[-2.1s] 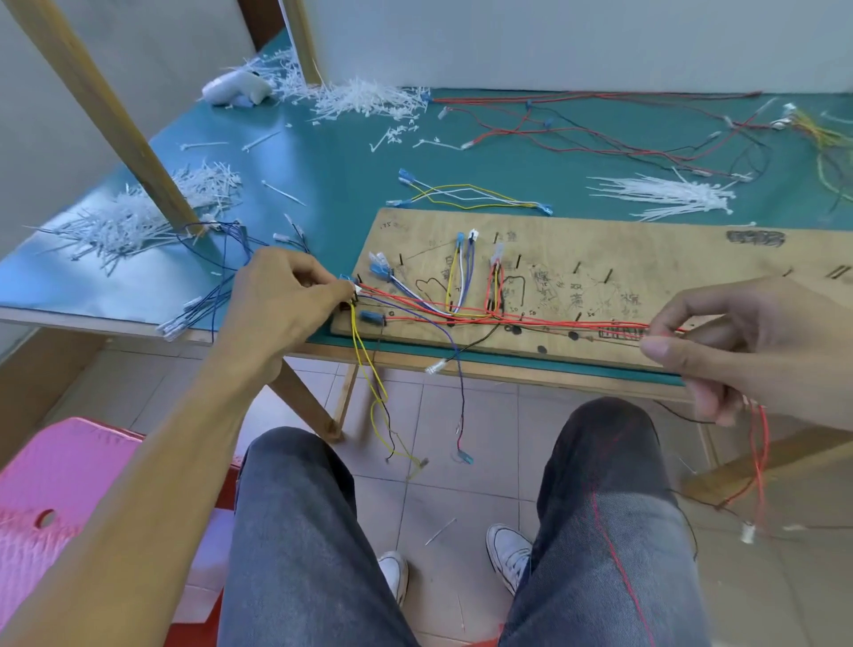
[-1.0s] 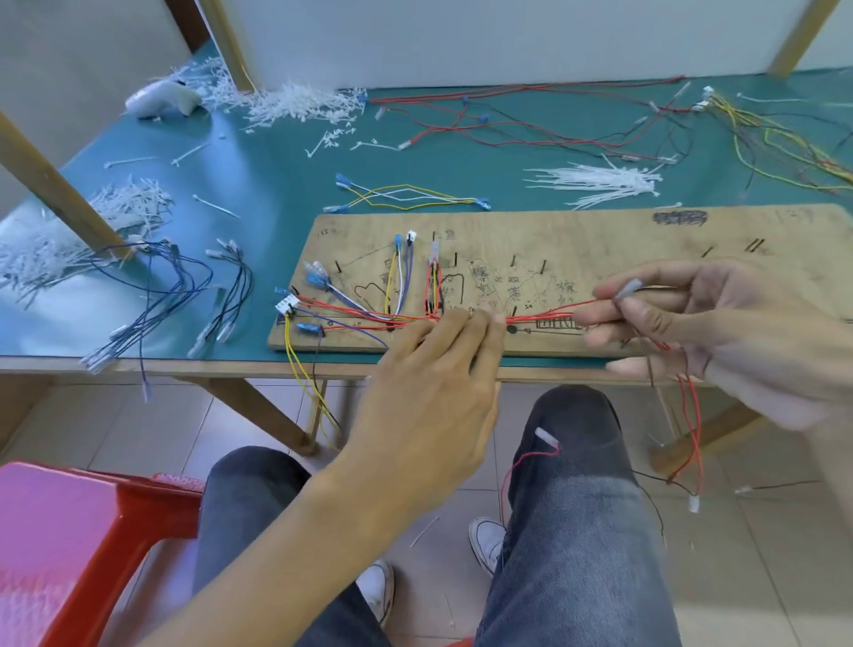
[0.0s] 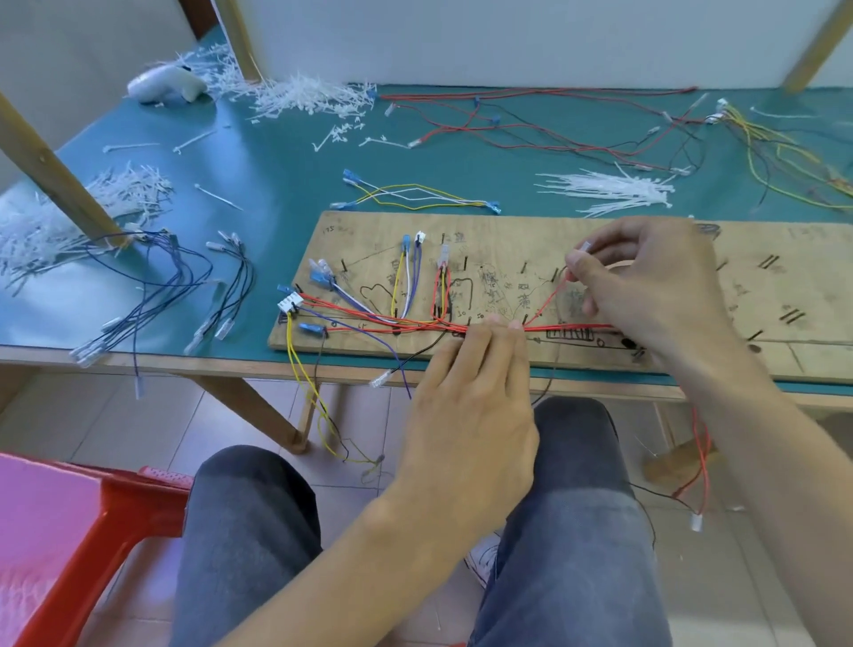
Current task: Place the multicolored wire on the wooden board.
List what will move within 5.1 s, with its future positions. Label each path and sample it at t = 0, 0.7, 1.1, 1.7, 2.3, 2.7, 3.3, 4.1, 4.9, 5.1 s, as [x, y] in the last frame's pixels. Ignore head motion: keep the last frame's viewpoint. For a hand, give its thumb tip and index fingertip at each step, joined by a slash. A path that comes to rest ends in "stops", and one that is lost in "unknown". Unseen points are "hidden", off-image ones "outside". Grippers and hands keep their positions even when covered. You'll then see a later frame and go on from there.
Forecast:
multicolored wire harness: [528, 327] [524, 329] [519, 330] [507, 330] [484, 330] [495, 332] [498, 332] stops
left hand: [512, 407]/[496, 322] [487, 395]/[509, 374] [473, 419]/[480, 413] [467, 396]/[461, 418] [449, 239]/[450, 260] [459, 243]/[462, 251] [446, 236]/[457, 233] [454, 257]/[477, 249] [458, 267]/[494, 234] [476, 279]/[493, 264]
right hand: [571, 252]/[578, 261] [543, 265]/[548, 258] [537, 273]/[548, 256] [537, 325]/[518, 318] [478, 332]/[505, 334] [501, 344]/[507, 360] [500, 346]/[511, 362] [494, 356]/[503, 373] [515, 355]/[525, 376] [516, 354]/[528, 377]

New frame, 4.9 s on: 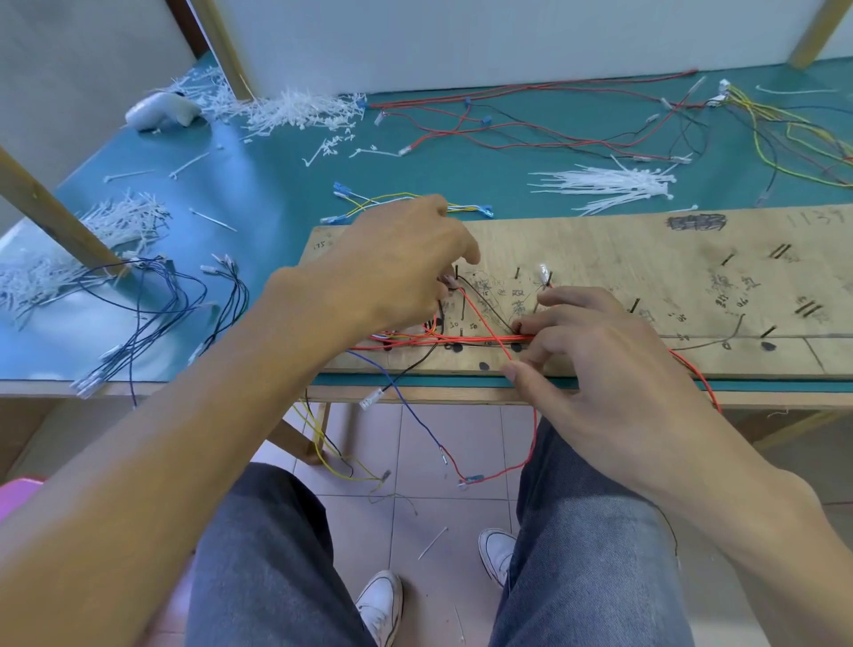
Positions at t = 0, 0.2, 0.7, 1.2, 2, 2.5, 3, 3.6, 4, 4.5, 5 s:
multicolored wire harness: [496, 339] [495, 339] [534, 336] [538, 339] [539, 336] [542, 336] [546, 338] [533, 337] [498, 343] [501, 339] [546, 336]
left hand: [448, 277]/[483, 241] [465, 288]/[483, 272] [492, 346]/[514, 320] [469, 404]/[504, 338] [509, 384]/[535, 308] [502, 395]/[513, 333] [511, 384]/[527, 318] [505, 418]/[521, 323] [346, 417]/[366, 405] [448, 397]/[461, 354] [527, 377]/[520, 330]
right hand: [508, 367]/[520, 388] [507, 366]/[521, 390] [551, 348]/[566, 362] [613, 368]/[598, 362] [708, 318]/[722, 338] [703, 437]/[678, 410] [689, 375]/[684, 391] [591, 389]/[617, 344] [559, 376]/[590, 316] [649, 351]/[648, 341] [653, 349]/[648, 352]

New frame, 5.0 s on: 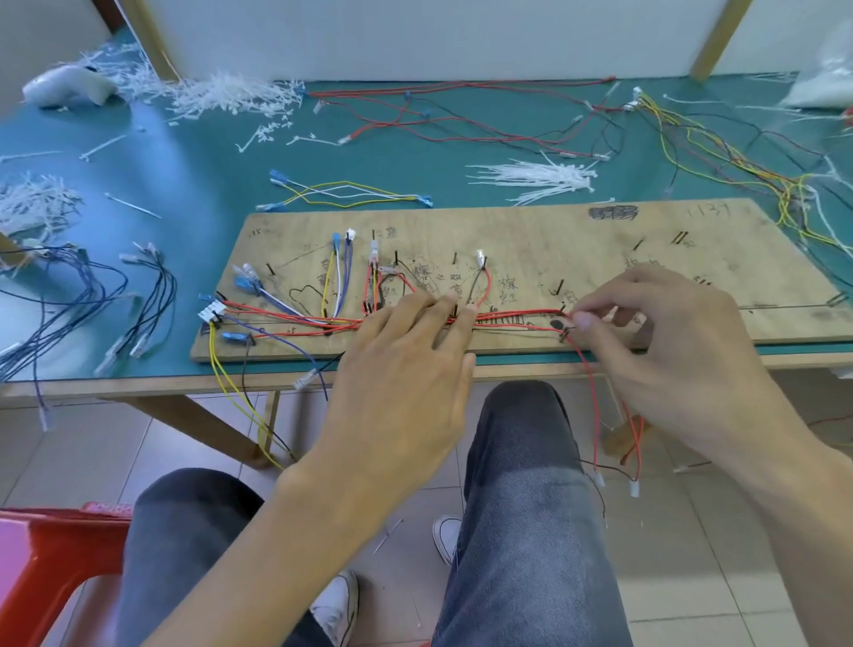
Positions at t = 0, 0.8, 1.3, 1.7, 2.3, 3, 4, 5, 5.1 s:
multicolored wire harness: [482, 316] [482, 316] [479, 316] [485, 316] [440, 321] [427, 322] [412, 322] [424, 322] [424, 322]
left hand: [464, 354]/[458, 312] [462, 361]/[455, 305] [475, 364]/[458, 302] [469, 371]/[461, 305] [240, 399]/[275, 373] [273, 399]/[302, 348] [318, 373]/[323, 318] [304, 330]/[279, 252] [306, 324]/[279, 247]
right hand: [574, 323]/[570, 326] [587, 319]/[577, 323] [544, 352]/[560, 310] [510, 390]/[563, 306] [341, 459]/[357, 414] [390, 397]/[386, 392] [378, 231]/[383, 233] [331, 219]/[352, 223] [331, 218]/[352, 222]

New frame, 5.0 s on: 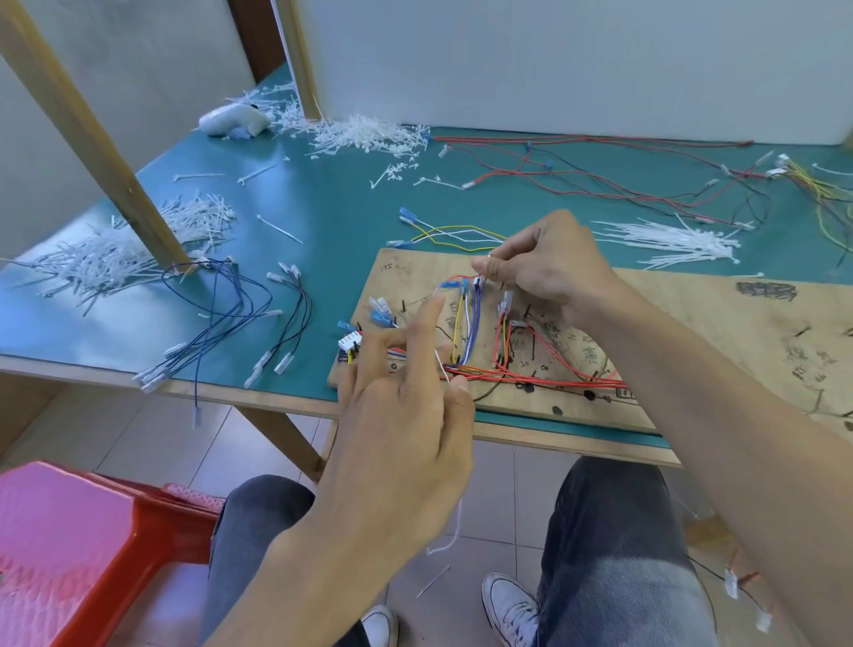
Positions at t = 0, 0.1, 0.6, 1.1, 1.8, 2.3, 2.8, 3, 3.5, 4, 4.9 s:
multicolored wire harness: [553, 383] [553, 383] [554, 383] [550, 384] [531, 381] [530, 381] [500, 376] [586, 383] [580, 386] [594, 386] [587, 384]
left hand: [449, 380]/[435, 299] [453, 374]/[436, 295] [430, 270]/[420, 226] [353, 272]/[379, 254] [337, 309]/[340, 317] [395, 320]/[379, 336] [412, 340]/[400, 357] [413, 345]/[392, 356] [480, 355]/[467, 361] [465, 402]/[457, 372] [677, 489]/[688, 403]
right hand: [466, 265]/[484, 270] [466, 264]/[483, 269] [466, 262]/[477, 269] [467, 264]/[470, 268] [409, 294]/[407, 294] [418, 302]/[405, 307] [438, 380]/[461, 385] [450, 416]/[469, 423] [502, 419]/[507, 432] [640, 443]/[641, 461] [720, 393]/[729, 394]

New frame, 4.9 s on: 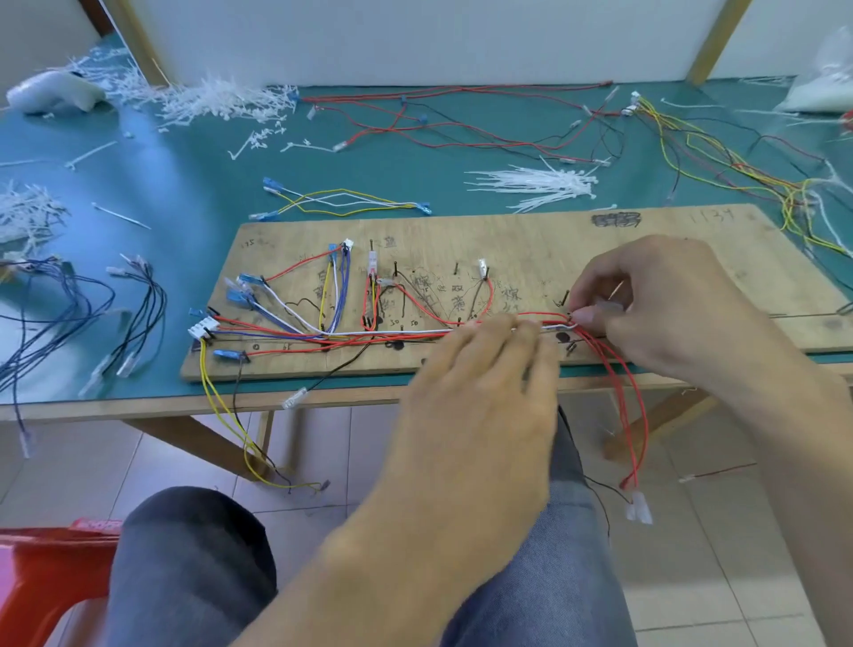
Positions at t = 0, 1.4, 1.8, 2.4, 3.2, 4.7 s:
multicolored wire harness: [453, 331] [442, 333] [431, 328] [425, 338] [407, 346] [474, 332]
left hand: [531, 412]/[535, 331] [543, 382]/[553, 317] unknown
right hand: [573, 318]/[575, 317] [554, 298]/[564, 301] [610, 323]/[606, 292] [397, 422]/[382, 414] [260, 567]/[265, 599] [536, 314]/[517, 320]

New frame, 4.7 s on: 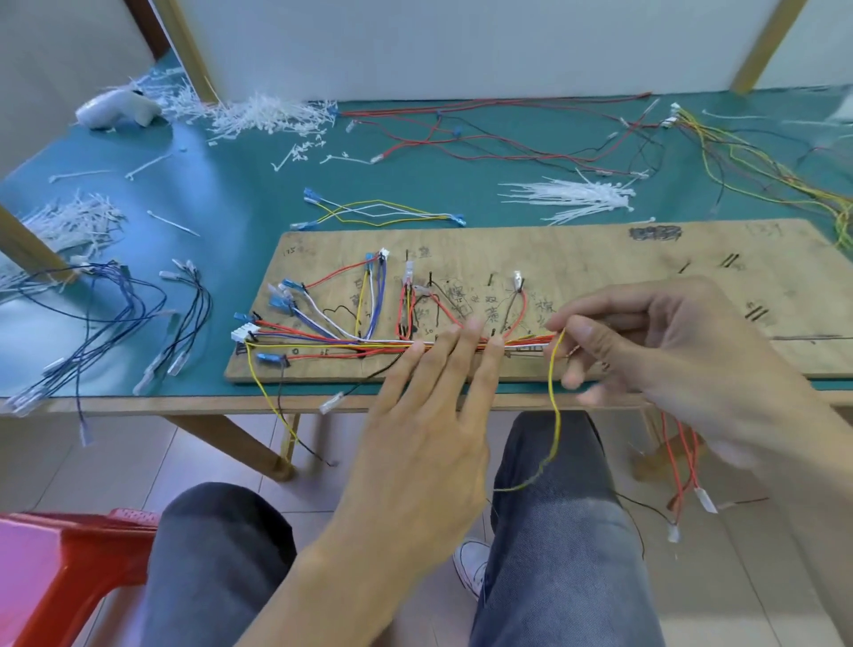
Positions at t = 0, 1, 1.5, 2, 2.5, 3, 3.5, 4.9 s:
left hand: [469, 422]/[481, 336] [477, 429]/[480, 335] [468, 431]/[483, 353] [464, 448]/[497, 350] [470, 429]/[491, 341] [446, 442]/[492, 340] [456, 436]/[491, 338] [487, 422]/[494, 320]
right hand: [574, 329]/[555, 334] [481, 273]/[480, 279] [511, 268]/[461, 259] [504, 275]/[474, 250] [488, 425]/[532, 422] [630, 360]/[635, 381] [669, 380]/[674, 396] [590, 370]/[613, 337]

